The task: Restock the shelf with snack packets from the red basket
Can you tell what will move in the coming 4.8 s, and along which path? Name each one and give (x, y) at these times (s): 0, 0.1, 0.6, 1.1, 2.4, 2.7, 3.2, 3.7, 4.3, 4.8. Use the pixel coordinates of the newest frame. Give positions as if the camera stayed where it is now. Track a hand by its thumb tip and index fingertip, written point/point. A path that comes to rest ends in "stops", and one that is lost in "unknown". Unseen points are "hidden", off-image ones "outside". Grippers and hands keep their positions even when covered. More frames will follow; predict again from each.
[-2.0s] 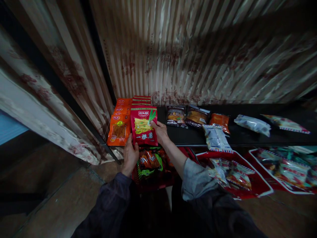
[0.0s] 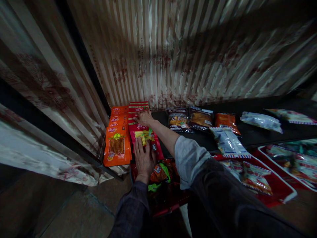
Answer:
red snack packet with yellow sticks and green onion picture: (146, 142) (146, 143) (146, 142) (146, 141) (143, 134) stops
left hand: (151, 152)/(149, 140) (151, 152)/(149, 141) (149, 144)/(147, 138) (149, 144)/(142, 135) (148, 140)/(142, 132) (149, 140)/(143, 131) (148, 141)/(141, 132) (147, 140)/(141, 132) (147, 141)/(142, 131) (148, 141)/(145, 131)
right hand: (134, 118)/(135, 115) (134, 117)/(137, 114) (139, 115)/(137, 113) (137, 114)/(137, 113) (152, 132)/(154, 123) (152, 133)/(154, 125) (154, 134)/(156, 126) (151, 134)/(155, 127) (153, 136)/(153, 128) (156, 119)/(155, 116)

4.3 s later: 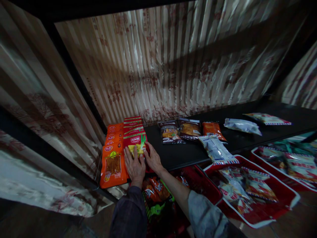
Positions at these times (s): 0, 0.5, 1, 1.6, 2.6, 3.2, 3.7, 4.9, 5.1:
left hand: (140, 156)/(135, 146) (141, 156)/(138, 147) (141, 156)/(138, 147) (141, 156)/(138, 147) (139, 157)/(135, 148) (139, 161)/(136, 152) (145, 181)/(140, 167) (145, 183)/(141, 168) (144, 184)/(141, 168)
right hand: (146, 150)/(145, 142) (147, 133)/(147, 131) (142, 128)/(142, 128) (147, 135)/(147, 129) (144, 151)/(147, 141) (142, 158)/(140, 148) (141, 159)/(139, 148) (146, 168)/(141, 157) (148, 168)/(144, 157)

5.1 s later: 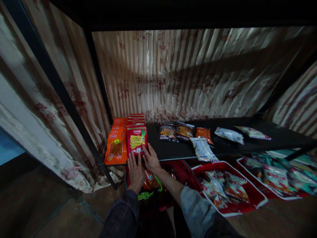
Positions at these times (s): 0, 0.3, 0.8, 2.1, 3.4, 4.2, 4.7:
left hand: (140, 166)/(140, 153) (138, 169)/(137, 157) (141, 171)/(141, 158) (119, 169)/(118, 158) (133, 158)/(132, 149) (136, 154)/(133, 146) (138, 157)/(137, 147)
right hand: (145, 155)/(144, 146) (150, 156)/(148, 147) (145, 159)/(140, 150) (124, 163)/(121, 152) (149, 146)/(152, 140) (143, 148)/(145, 141) (140, 144)/(138, 137)

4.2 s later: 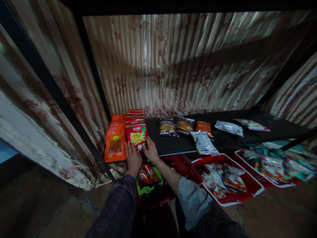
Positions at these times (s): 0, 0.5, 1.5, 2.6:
left hand: (137, 151)/(133, 142) (138, 154)/(138, 143) (153, 211)/(153, 205) (153, 222)/(153, 211)
right hand: (144, 144)/(145, 137) (140, 141)/(138, 133) (159, 207)/(154, 201) (156, 221)/(148, 213)

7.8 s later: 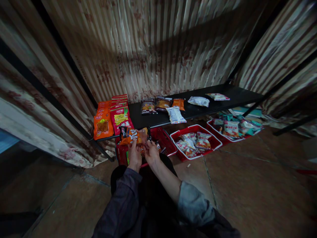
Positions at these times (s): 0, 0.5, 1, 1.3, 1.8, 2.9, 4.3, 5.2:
orange and black snack packet with white lettering: (134, 138) (130, 137) (134, 137) (139, 142) (143, 135) (131, 132) (130, 139) (130, 135)
left hand: (136, 139)/(135, 137) (129, 138)/(126, 135) (131, 136)/(128, 135) (138, 140)/(135, 136) (138, 145)/(136, 140) (132, 147)/(128, 143) (118, 129)/(117, 131) (117, 124)/(117, 126)
right hand: (147, 140)/(149, 141) (143, 138)/(144, 137) (147, 145)/(147, 144) (147, 130)/(146, 131) (146, 121)/(149, 124) (138, 126)/(139, 125) (142, 147)/(141, 138) (140, 145)/(144, 145)

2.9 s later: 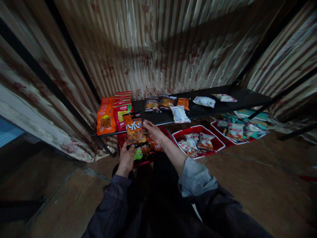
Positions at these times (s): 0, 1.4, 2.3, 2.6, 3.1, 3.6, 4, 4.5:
orange and black snack packet with white lettering: (135, 129) (134, 135) (134, 132) (140, 124) (141, 125) (142, 128) (144, 131) (144, 132)
left hand: (135, 144)/(131, 140) (122, 126)/(121, 127) (121, 120)/(121, 122) (131, 131)/(134, 131) (139, 139)/(138, 137) (137, 144)/(135, 140) (138, 147)/(136, 142) (143, 144)/(142, 134)
right hand: (143, 123)/(143, 122) (146, 145)/(144, 136) (144, 143)/(148, 143) (146, 137)/(150, 138) (146, 139)/(148, 138) (153, 126)/(151, 125) (149, 129)/(149, 125) (147, 130)/(149, 126)

